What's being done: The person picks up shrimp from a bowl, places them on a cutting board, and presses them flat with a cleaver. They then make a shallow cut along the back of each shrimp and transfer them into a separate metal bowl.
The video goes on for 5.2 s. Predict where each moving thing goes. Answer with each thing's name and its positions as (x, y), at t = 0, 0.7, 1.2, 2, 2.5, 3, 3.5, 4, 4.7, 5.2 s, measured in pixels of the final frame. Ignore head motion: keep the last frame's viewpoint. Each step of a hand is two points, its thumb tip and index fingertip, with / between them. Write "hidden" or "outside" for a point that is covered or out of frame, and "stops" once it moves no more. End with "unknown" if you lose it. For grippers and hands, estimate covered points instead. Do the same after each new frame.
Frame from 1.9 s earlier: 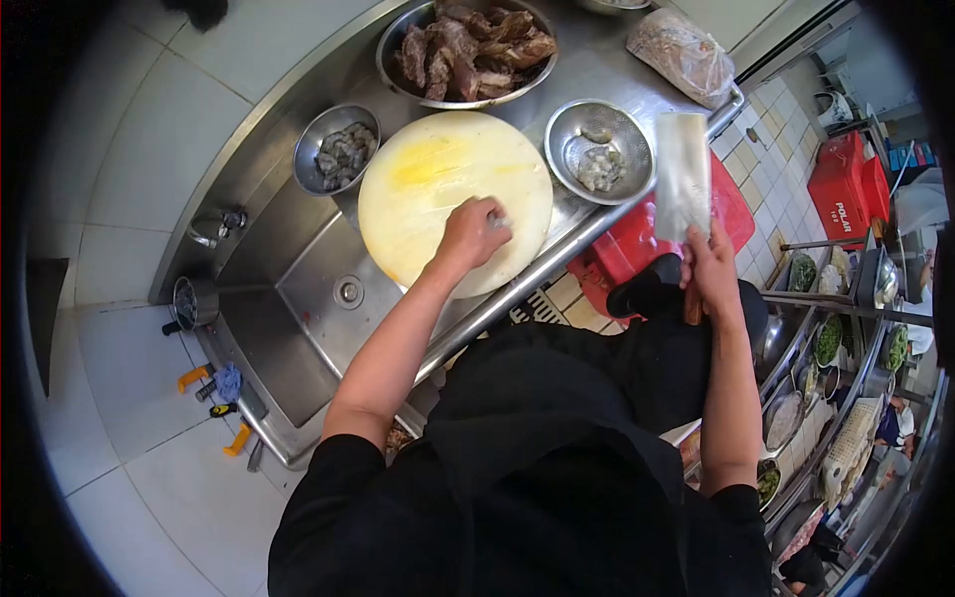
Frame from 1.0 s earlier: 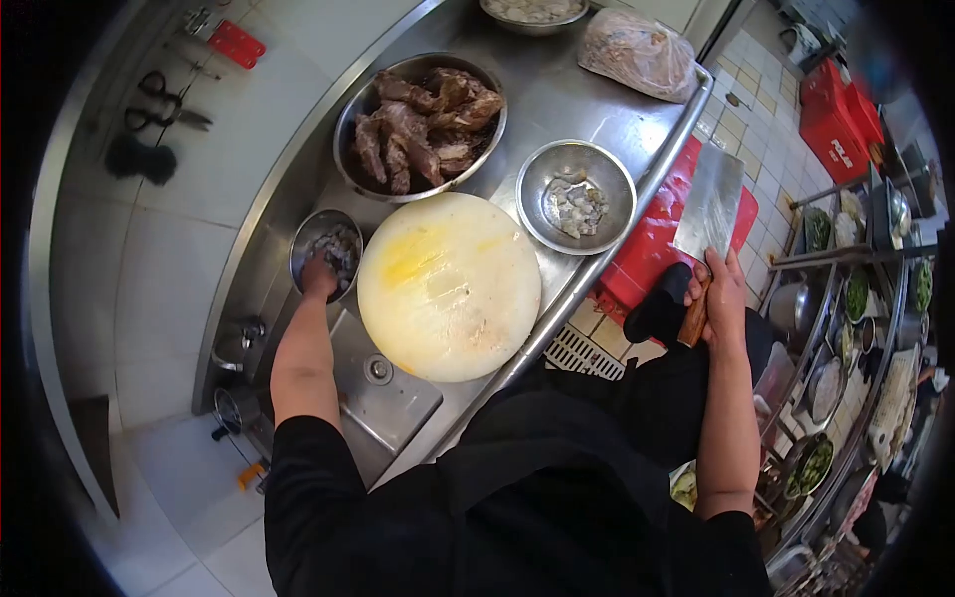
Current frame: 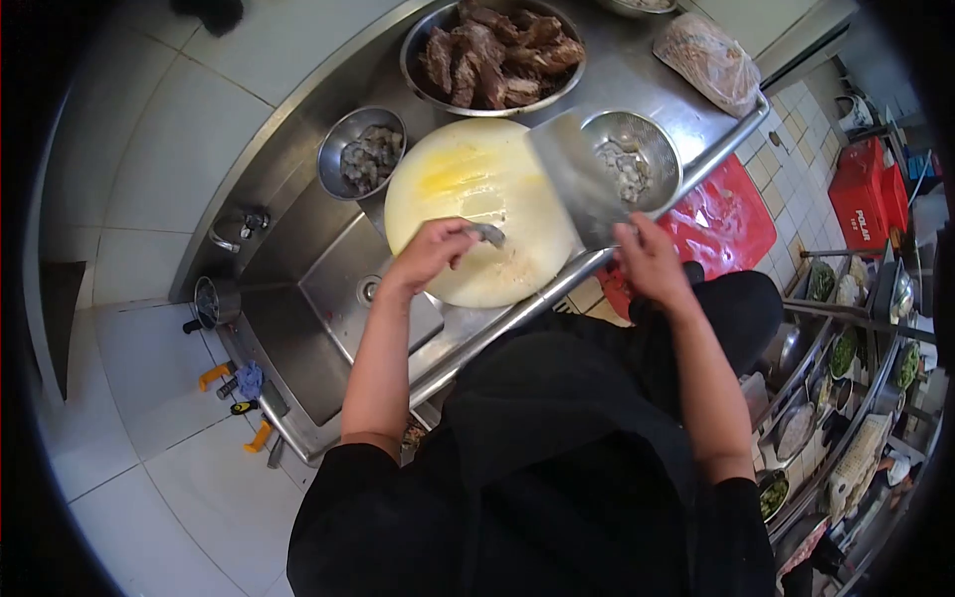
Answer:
cleaver with wooden handle: (580, 184) (537, 256) (526, 247) (522, 251) (557, 256) (569, 255) (500, 255) (478, 257) (691, 188) (752, 190)
raw gray shrimp: (488, 233) (505, 259) (502, 257) (495, 256) (499, 256) (499, 242) (481, 261) (483, 267) (509, 239) hidden
left hand: (477, 238)/(483, 239) (499, 265)/(500, 252) (502, 269)/(495, 253) (494, 269)/(484, 254) (487, 265)/(483, 254) (490, 253)/(482, 243) (487, 277)/(472, 265) (488, 276)/(480, 266) (513, 252)/(509, 238) (544, 137)/(531, 110)
right hand: (617, 230)/(612, 230) (553, 285)/(558, 290) (542, 276)/(554, 275) (548, 273)/(558, 267) (583, 283)/(590, 277) (593, 291)/(604, 286) (541, 289)/(547, 285) (527, 284)/(528, 276) (700, 233)/(693, 233) (747, 218)/(742, 218)

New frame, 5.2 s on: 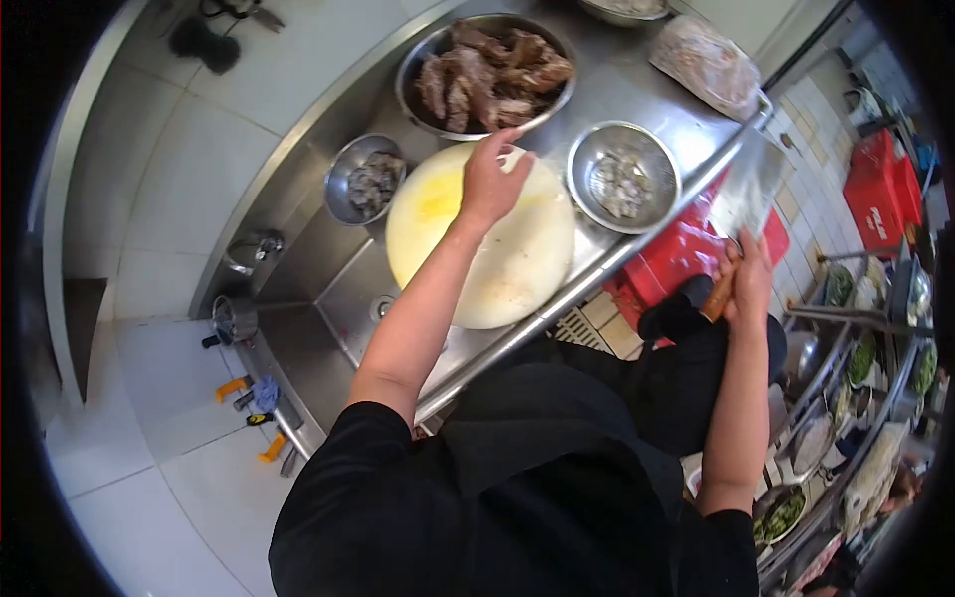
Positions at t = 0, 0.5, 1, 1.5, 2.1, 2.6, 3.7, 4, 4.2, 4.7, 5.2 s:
cleaver with wooden handle: (748, 197) (738, 219) (576, 273) (540, 296) (534, 294) (522, 288) (530, 291) (524, 284) (518, 279) (532, 278) (555, 290)
left hand: (531, 159)/(517, 132) (380, 195)/(369, 187) (482, 291)/(496, 273) (481, 287)/(489, 270) (492, 300)/(489, 285) (491, 299)/(481, 284) (495, 304)/(480, 288) (492, 309)/(479, 288) (493, 309)/(479, 289) (490, 313)/(478, 291) (487, 290)/(481, 274)
right hand: (743, 227)/(739, 228) (736, 255)/(730, 253) (595, 316)/(592, 321) (553, 329)/(556, 330) (549, 326)/(550, 320) (539, 317)/(542, 307) (556, 316)/(556, 303) (553, 305)/(557, 292) (549, 295)/(555, 281) (567, 291)/(571, 274) (585, 312)/(593, 301)

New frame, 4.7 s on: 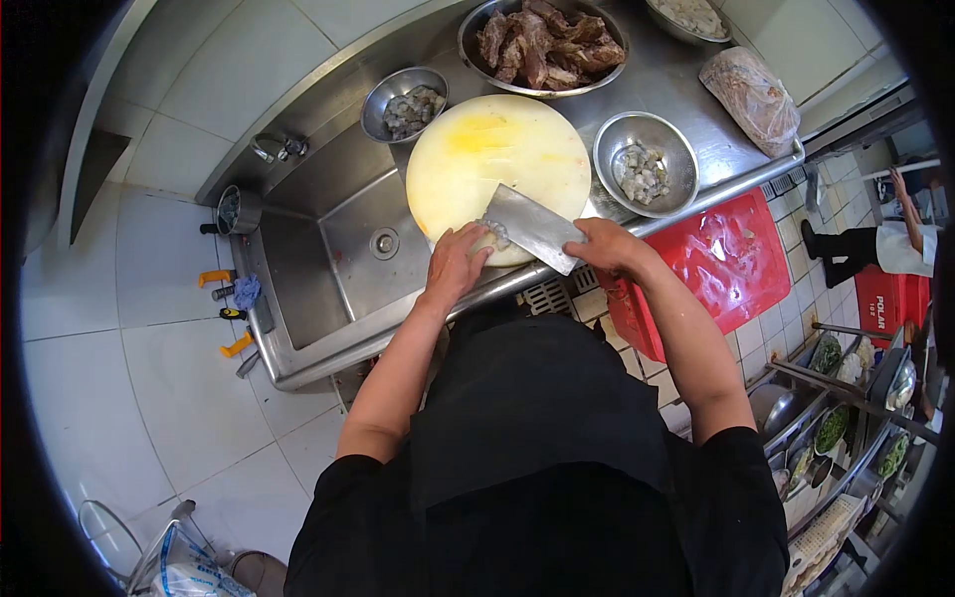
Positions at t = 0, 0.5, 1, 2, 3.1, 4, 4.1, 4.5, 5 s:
cleaver with wooden handle: (537, 230) (556, 247) (553, 225) (568, 255) (674, 302) (619, 260) (608, 254) (574, 245) (548, 250)
raw gray shrimp: (495, 233) (502, 230) (503, 221) (510, 211) hidden hidden hidden hidden hidden
raw gray shrimp: hidden hidden hidden hidden hidden (445, 152) (451, 157) (508, 227) (511, 232)
left hand: (488, 252)/(482, 229) (491, 230)/(489, 214) (499, 246)/(482, 233) (492, 216)/(486, 203) (420, 113)/(415, 109) (451, 156)/(445, 147) (462, 167)/(453, 156) (507, 237)/(509, 219) (506, 237)/(510, 229)
right hand: (567, 248)/(575, 238) (580, 274)/(590, 269) (578, 262)/(586, 256) (603, 294)/(609, 287) (675, 343)/(675, 335) (634, 303)/(639, 300) (625, 298)/(630, 295) (590, 283)/(587, 284) (560, 279)/(556, 283)

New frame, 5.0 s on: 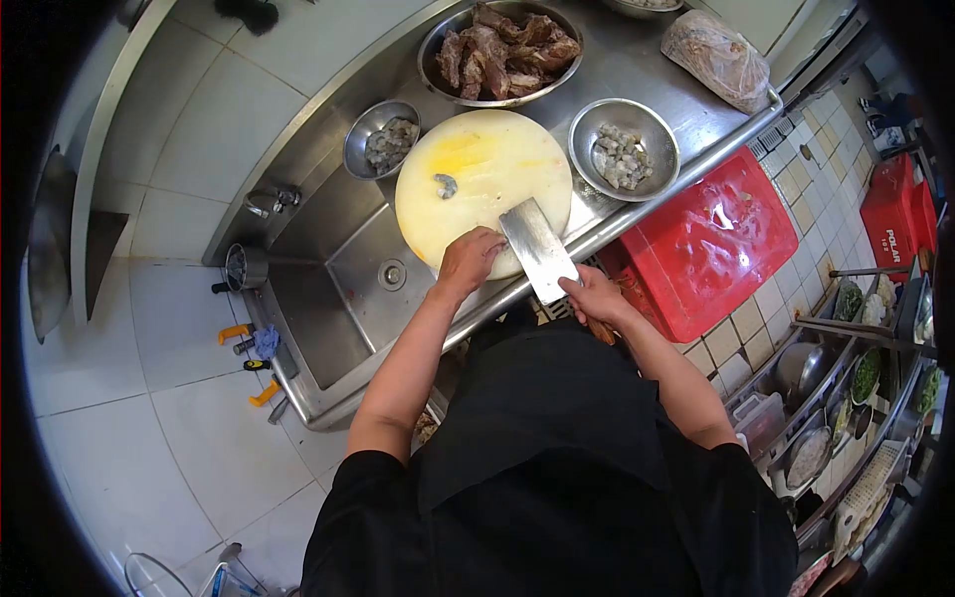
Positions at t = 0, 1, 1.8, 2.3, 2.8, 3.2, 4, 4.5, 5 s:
cleaver with wooden handle: (542, 254) (534, 245) (536, 251) (543, 263) (574, 271) (599, 250) (663, 297) (686, 313) (634, 247)
raw gray shrimp: (503, 243) (501, 245) (500, 243) (500, 242) (500, 242) (495, 232) (536, 188) hidden hidden
raw gray shrimp: (446, 185) (446, 185) (446, 185) (446, 185) (446, 185) (446, 185) (446, 185) (449, 185) (489, 222)
left hand: (500, 249)/(502, 241) (503, 249)/(500, 242) (499, 247)/(499, 241) (499, 248)/(498, 242) (497, 247)/(497, 238) (488, 236)/(487, 231) (536, 194)/(530, 188) (436, 181)/(435, 169) (483, 226)/(478, 221)
right hand: (559, 280)/(556, 284) (555, 270)/(554, 271) (555, 277)/(556, 283) (567, 288)/(566, 290) (601, 299)/(604, 299) (622, 282)/(628, 275) (669, 325)/(666, 325) (683, 341)/(680, 338) (650, 283)/(646, 279)

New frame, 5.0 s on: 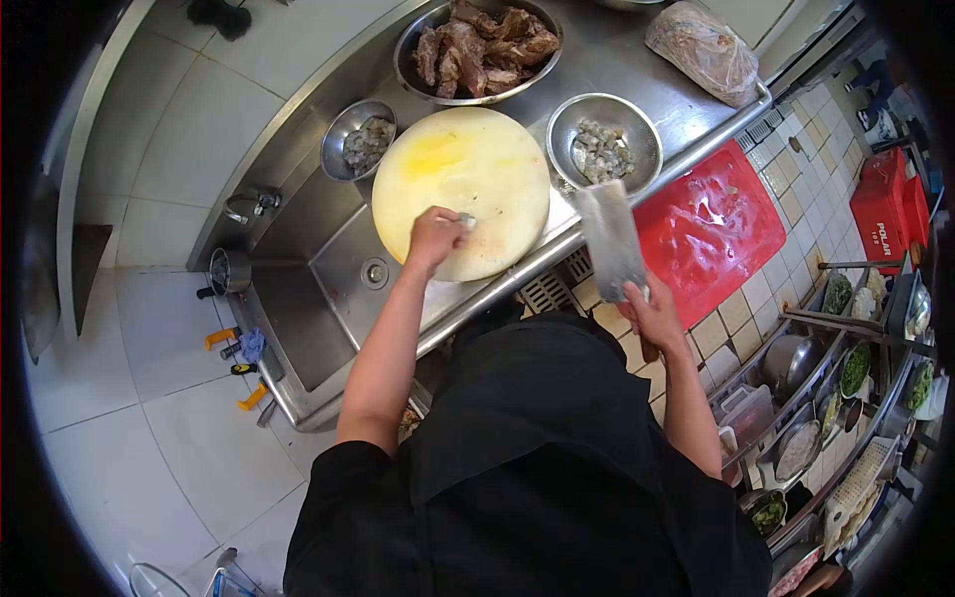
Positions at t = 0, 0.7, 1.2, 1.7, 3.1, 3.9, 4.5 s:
cleaver with wooden handle: (613, 246) (517, 242) (515, 247) (501, 232) (545, 236) (483, 237) (499, 250)
raw gray shrimp: (466, 222) (468, 233) (474, 236) (475, 237) (470, 241) (465, 248) (460, 242)
left hand: (461, 226)/(456, 221) (467, 245)/(468, 225) (466, 244)/(472, 231) (474, 247)/(468, 235) (463, 248)/(459, 227) (473, 254)/(463, 242) (463, 247)/(454, 240)
right hand: (630, 283)/(627, 278) (536, 270)/(533, 273) (534, 274)/(530, 278) (517, 260)/(518, 263) (571, 260)/(572, 249) (524, 266)/(533, 260) (545, 275)/(550, 271)

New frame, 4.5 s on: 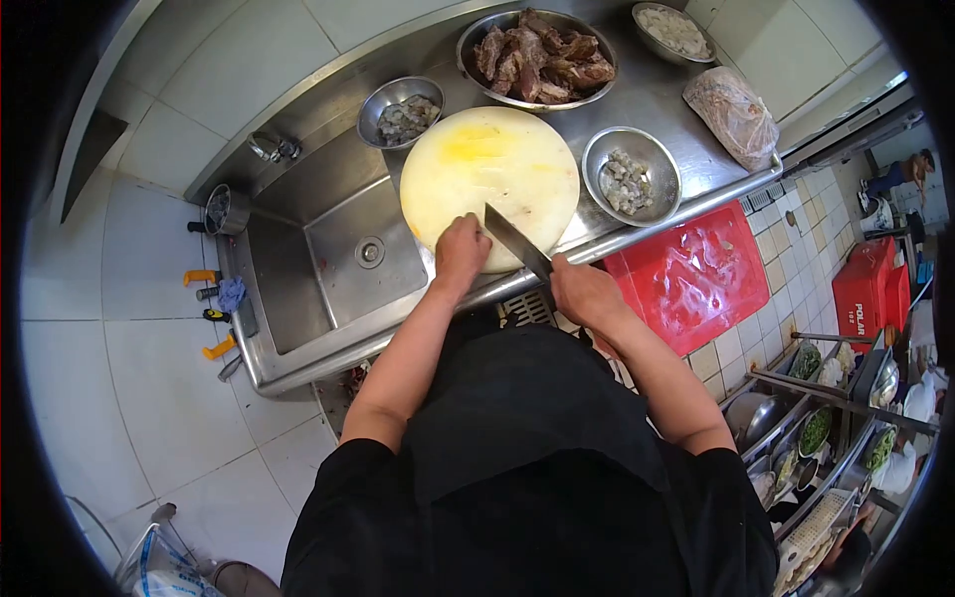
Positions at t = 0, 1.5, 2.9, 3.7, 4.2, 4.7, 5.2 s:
cleaver with wooden handle: (522, 246) (635, 295) (525, 246) (516, 240) (522, 240) (562, 252) (584, 266)
left hand: (483, 238)/(475, 229) (417, 124)/(416, 117) (488, 244)/(492, 233) (486, 246)/(480, 228) (485, 248)/(480, 230) (482, 235)/(488, 217) (493, 238)/(494, 220)
right hand: (561, 278)/(566, 276) (637, 331)/(636, 334) (536, 273)/(534, 279) (535, 267)/(542, 264) (548, 261)/(556, 257) (580, 285)/(586, 281) (598, 303)/(609, 308)

